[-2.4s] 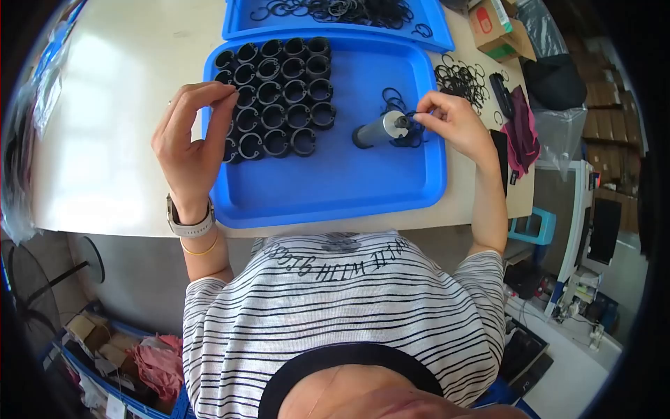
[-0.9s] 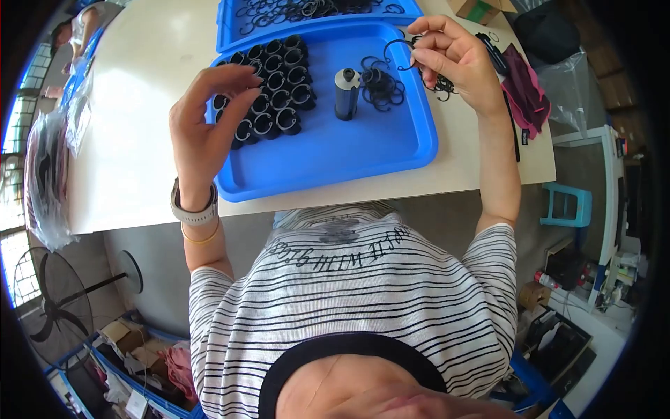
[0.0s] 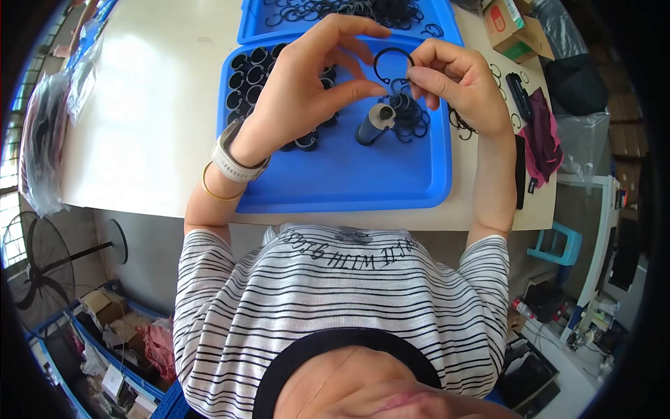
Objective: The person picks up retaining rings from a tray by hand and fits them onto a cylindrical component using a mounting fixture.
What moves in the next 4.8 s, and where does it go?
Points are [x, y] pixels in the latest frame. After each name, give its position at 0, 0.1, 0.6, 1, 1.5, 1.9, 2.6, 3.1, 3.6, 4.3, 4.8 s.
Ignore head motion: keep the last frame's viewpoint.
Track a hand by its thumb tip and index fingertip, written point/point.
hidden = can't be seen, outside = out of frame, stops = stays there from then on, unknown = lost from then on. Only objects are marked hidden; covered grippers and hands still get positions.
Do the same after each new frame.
black retaining ring: [394, 66] [391, 70] [388, 102] [383, 115] [382, 116] [375, 125] hidden hidden hidden hidden hidden
black retaining ring: hidden hidden hidden hidden hidden [403, 95] [428, 74] [423, 80] [424, 85] [393, 87] [393, 105]
left hand: [375, 89]/[381, 42] [376, 90]/[391, 47] [377, 121]/[400, 73] [373, 134]/[403, 90] [377, 139]/[401, 95] [379, 139]/[403, 93] [381, 99]/[382, 73] [375, 99]/[380, 78] [369, 85]/[375, 70] [359, 83]/[366, 67] [369, 96]/[379, 92]
right hand: [409, 74]/[408, 79] [408, 76]/[406, 83] [412, 88]/[417, 72] [403, 114]/[407, 88] [400, 105]/[406, 83] [411, 93]/[411, 87] [435, 68]/[440, 65] [429, 74]/[428, 73] [431, 69]/[425, 58] [408, 71]/[399, 68] [394, 95]/[389, 92]

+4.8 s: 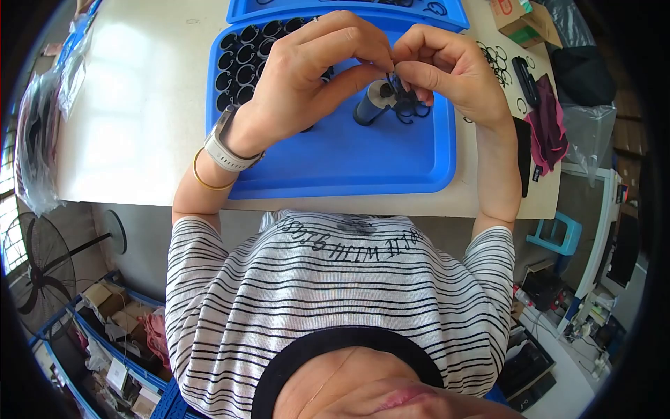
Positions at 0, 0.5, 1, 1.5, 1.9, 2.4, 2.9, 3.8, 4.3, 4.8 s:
black retaining ring: [395, 81] [385, 63] [380, 78] [381, 93] [381, 95] hidden hidden hidden hidden hidden
black retaining ring: hidden hidden hidden hidden hidden [424, 65] [439, 43] [434, 45] [438, 69] [397, 83]
tangled bunch of black retaining rings: [410, 102] [410, 102] [410, 102] [410, 102] [410, 102] [410, 102] [422, 59] [415, 59] stops
left hand: [368, 71]/[380, 67] [387, 90]/[401, 42] [372, 99]/[396, 48] [370, 110]/[402, 73] [369, 111]/[403, 76] [372, 110]/[401, 70] [374, 95]/[392, 62] [371, 78]/[382, 54] [369, 74]/[381, 53] [362, 67]/[373, 46]
right hand: [396, 70]/[390, 67] [408, 54]/[408, 54] [407, 51]/[416, 39] [420, 73]/[424, 59] [425, 65]/[430, 58] [432, 62]/[435, 58] [452, 41]/[456, 43] [438, 40]/[438, 41] [437, 64]/[437, 61] [425, 97]/[418, 58]

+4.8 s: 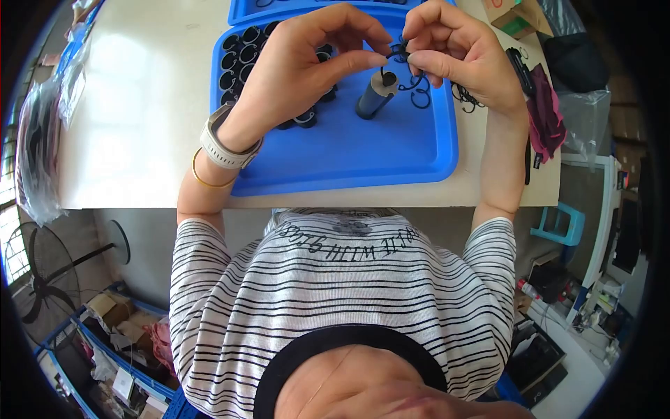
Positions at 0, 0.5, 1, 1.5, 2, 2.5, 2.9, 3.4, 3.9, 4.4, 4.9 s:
black retaining ring: [399, 69] [391, 66] [383, 54] [387, 80] [384, 85] [383, 86] [386, 83] [392, 81] [390, 82] [390, 81] hidden
left hand: [365, 57]/[374, 38] [362, 55]/[373, 51] [381, 84]/[396, 28] [376, 93]/[405, 50] [374, 95]/[406, 59] [377, 89]/[406, 57] [378, 88]/[406, 58] [378, 83]/[406, 58] [385, 93]/[406, 58] [385, 95]/[408, 52] [391, 78]/[398, 40]
right hand: [426, 78]/[418, 43] [405, 55]/[387, 53] [396, 52]/[392, 56] [420, 99]/[428, 78] [424, 111]/[428, 89] [426, 110]/[432, 90] [424, 111]/[431, 90] [425, 111]/[428, 90] [425, 113]/[428, 93] [424, 112]/[429, 96] [425, 109]/[431, 103]

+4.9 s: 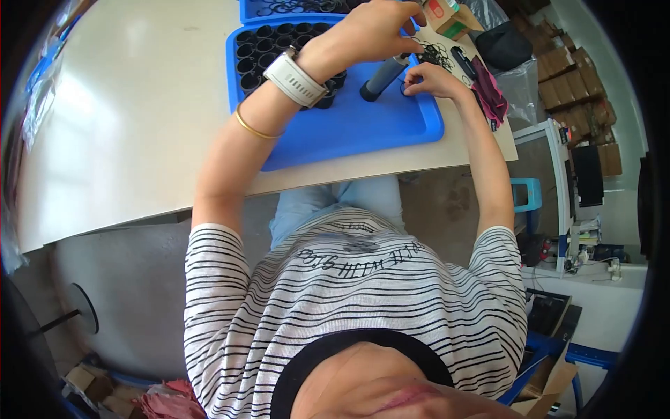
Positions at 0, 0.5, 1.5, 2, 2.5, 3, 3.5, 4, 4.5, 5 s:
black retaining ring: hidden hidden [411, 21] [396, 21] [404, 24] [404, 41] [402, 51] [401, 57] [401, 58] hidden
black retaining ring: [407, 88] [409, 89] [423, 25] [424, 17] [414, 22] [411, 35] [407, 46] [404, 57] [412, 50] [420, 33]
left hand: [417, 46]/[419, 24] [422, 47]/[423, 26] [400, 25]/[394, 14] [395, 23]/[392, 30] [397, 21]/[395, 25] [397, 54]/[403, 25] [392, 64]/[408, 35] [390, 68]/[407, 39] [393, 69]/[410, 41] [399, 53]/[397, 25]
right hand: [407, 95]/[409, 91] [408, 94]/[410, 91] [424, 19]/[417, 6] [428, 12]/[421, 8] [412, 26]/[413, 21] [393, 74]/[386, 56] [385, 84]/[379, 70] [398, 57]/[396, 46] [407, 52]/[406, 42] [414, 34]/[412, 25]

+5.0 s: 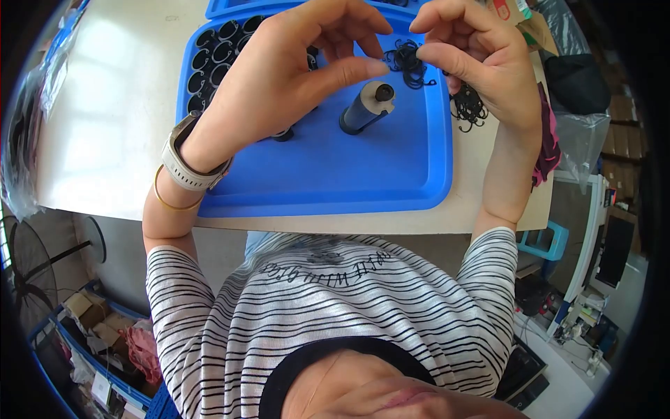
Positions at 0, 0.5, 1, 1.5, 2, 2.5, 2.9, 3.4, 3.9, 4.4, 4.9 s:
black retaining ring: [427, 54] [394, 57] [382, 48] [379, 96] [377, 98] hidden hidden hidden hidden hidden hidden
black retaining ring: hidden hidden hidden hidden [414, 48] [414, 26] [424, 33] [412, 57] [408, 56] [410, 54] [405, 45]
tangled bunch of black retaining rings: [407, 62] [407, 62] [407, 62] [407, 62] [407, 62] [403, 50] [410, 54] [395, 69] [395, 69] [395, 69] [393, 63]
left hand: [372, 92]/[384, 35] [363, 87]/[377, 45] [365, 84]/[381, 13] [371, 118]/[408, 57] [365, 115]/[404, 65] [380, 80]/[391, 32] [379, 65]/[381, 23] [370, 75]/[381, 40] [360, 71]/[369, 48] [361, 89]/[374, 57] [366, 70]/[363, 48]
right hand: [415, 56]/[417, 35] [424, 31]/[416, 31] [413, 36]/[407, 40] [410, 69]/[408, 37] [415, 51]/[416, 38] [421, 33]/[427, 25] [407, 14]/[397, 4] [421, 52]/[425, 46] [411, 52]/[416, 50] [413, 52]/[422, 54] [412, 37]/[413, 39]

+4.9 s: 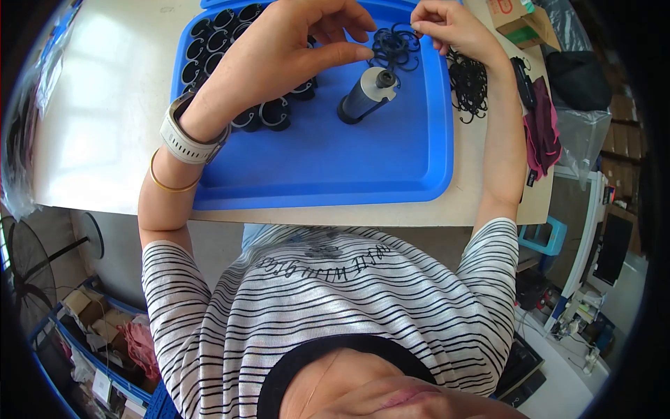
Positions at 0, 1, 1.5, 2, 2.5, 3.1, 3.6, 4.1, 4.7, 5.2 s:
black retaining ring: [406, 35] [430, 27] [407, 44] [394, 47] [404, 39] [404, 40] [419, 23] [399, 26] [393, 29] [393, 30]
left hand: [367, 57]/[364, 35] [366, 57]/[366, 36] [359, 58]/[366, 34] [358, 58]/[365, 34] [358, 57]/[363, 36] [355, 49]/[362, 31] [357, 49]/[364, 32] [345, 91]/[348, 70] [238, 281]/[221, 281] [306, 329]/[314, 329]
right hand: [414, 26]/[414, 28] [437, 28]/[437, 23] [412, 47]/[413, 44] [407, 52]/[408, 51] [414, 36]/[411, 33] [405, 38]/[399, 31] [486, 43]/[475, 30] [407, 24]/[409, 24] stops

